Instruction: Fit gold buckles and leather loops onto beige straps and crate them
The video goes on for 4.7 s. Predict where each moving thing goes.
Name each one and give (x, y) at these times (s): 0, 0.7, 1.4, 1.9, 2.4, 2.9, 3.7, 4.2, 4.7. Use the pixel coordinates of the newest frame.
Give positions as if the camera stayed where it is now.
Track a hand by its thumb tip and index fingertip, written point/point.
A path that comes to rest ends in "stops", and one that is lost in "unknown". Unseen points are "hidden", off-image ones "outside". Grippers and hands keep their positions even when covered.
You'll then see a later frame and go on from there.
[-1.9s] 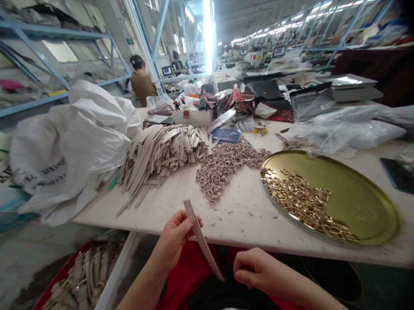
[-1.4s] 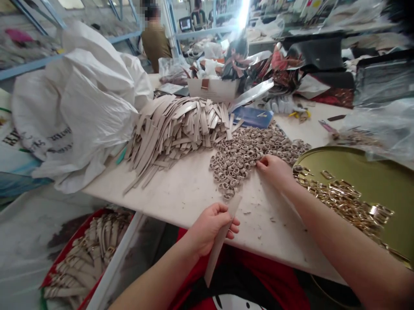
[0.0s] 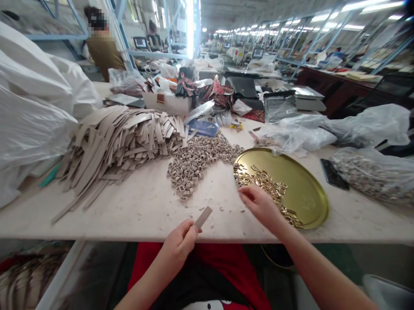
beige leather strap: (188, 237) (200, 245) (196, 254) (195, 244) (196, 243) (195, 265) (177, 224) (187, 236) (190, 258)
gold buckle: hidden (249, 186) (218, 227) (208, 231) (206, 232) (206, 253) hidden hidden hidden
small beige leather loop: hidden hidden hidden hidden hidden hidden (206, 166) (205, 216) (209, 235)
left hand: (199, 226)/(202, 236) (209, 237)/(209, 250) (207, 243)/(207, 257) (208, 233)/(205, 242) (207, 233)/(206, 246) (212, 259)/(205, 269) (189, 210)/(188, 219) (200, 221)/(199, 232) (204, 244)/(202, 259)
right hand: (240, 197)/(237, 196) (249, 186)/(254, 189) (219, 221)/(221, 224) (211, 223)/(210, 230) (209, 231)/(209, 233) (211, 250)/(216, 254) (205, 169)/(205, 168) (207, 214)/(209, 216) (213, 233)/(206, 225)

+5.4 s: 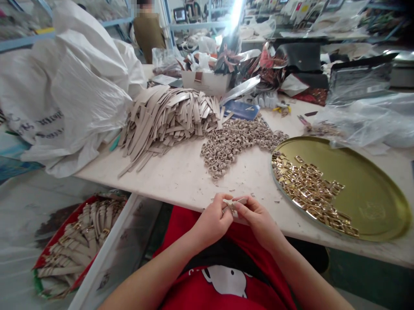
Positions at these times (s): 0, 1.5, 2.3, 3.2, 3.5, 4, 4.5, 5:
beige leather strap: (221, 211) (228, 236) (231, 223) (219, 195) stops
beige leather strap: hidden hidden hidden hidden (181, 161) (187, 175) (203, 232) (207, 212)
gold buckle: (234, 208) (252, 230) (256, 220) (244, 195) stops
small beige leather loop: (231, 205) (242, 232) (245, 219) (237, 195) stops
left hand: (231, 210)/(234, 201) (240, 238)/(237, 237) (241, 224)/(238, 239) (173, 151)/(170, 147) (174, 171)/(172, 170) (176, 193)/(179, 190) (217, 207)/(225, 207) (217, 202)/(221, 189)
right hand: (236, 203)/(234, 204) (242, 231)/(241, 230) (247, 219)/(239, 214) (242, 197)/(241, 192) (243, 198)/(242, 193) (252, 196)/(249, 187) (232, 182)/(232, 189) (245, 164)/(241, 157)

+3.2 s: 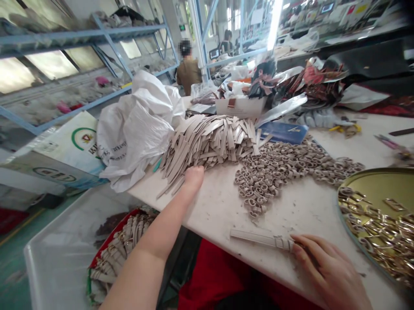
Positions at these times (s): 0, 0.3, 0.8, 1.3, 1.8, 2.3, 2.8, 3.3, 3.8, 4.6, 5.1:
beige leather strap: hidden (215, 188) (223, 210) (243, 296) (247, 265) (253, 262) (239, 258) outside (269, 296) (269, 285) outside
small beige leather loop: hidden hidden hidden hidden (287, 189) (313, 249) (304, 309) (316, 305) (307, 271) (297, 272) outside
left hand: (206, 175)/(203, 171) (207, 199)/(205, 197) (210, 229)/(212, 226) (262, 264)/(273, 266) (260, 254)/(265, 235) (252, 245)/(249, 224) (243, 252)/(230, 238) outside (288, 287)/(291, 300) (291, 278)/(291, 299) outside/(296, 285)
right hand: (295, 251)/(291, 241) (298, 254)/(294, 243) (316, 260)/(308, 241) (281, 230)/(280, 238) (296, 201)/(288, 191) (311, 258)/(321, 261) outside outside (315, 265)/(306, 265) (304, 271)/(297, 264) outside

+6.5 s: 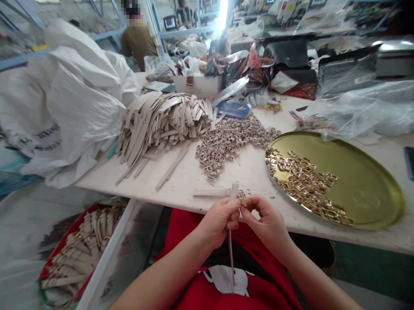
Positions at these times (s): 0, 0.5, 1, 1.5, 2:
beige leather strap: (230, 232) (225, 241) (217, 237) (216, 228) (219, 220)
gold buckle: (243, 199) (241, 220) (240, 223) (233, 211) (239, 202)
left hand: (244, 201)/(238, 208) (244, 222)/(236, 225) (241, 229)/(237, 229) (233, 217)/(234, 227) (234, 211)/(233, 215)
right hand: (241, 209)/(242, 210) (245, 225)/(247, 232) (241, 233)/(242, 222) (236, 213)/(235, 209) (243, 196)/(243, 198)

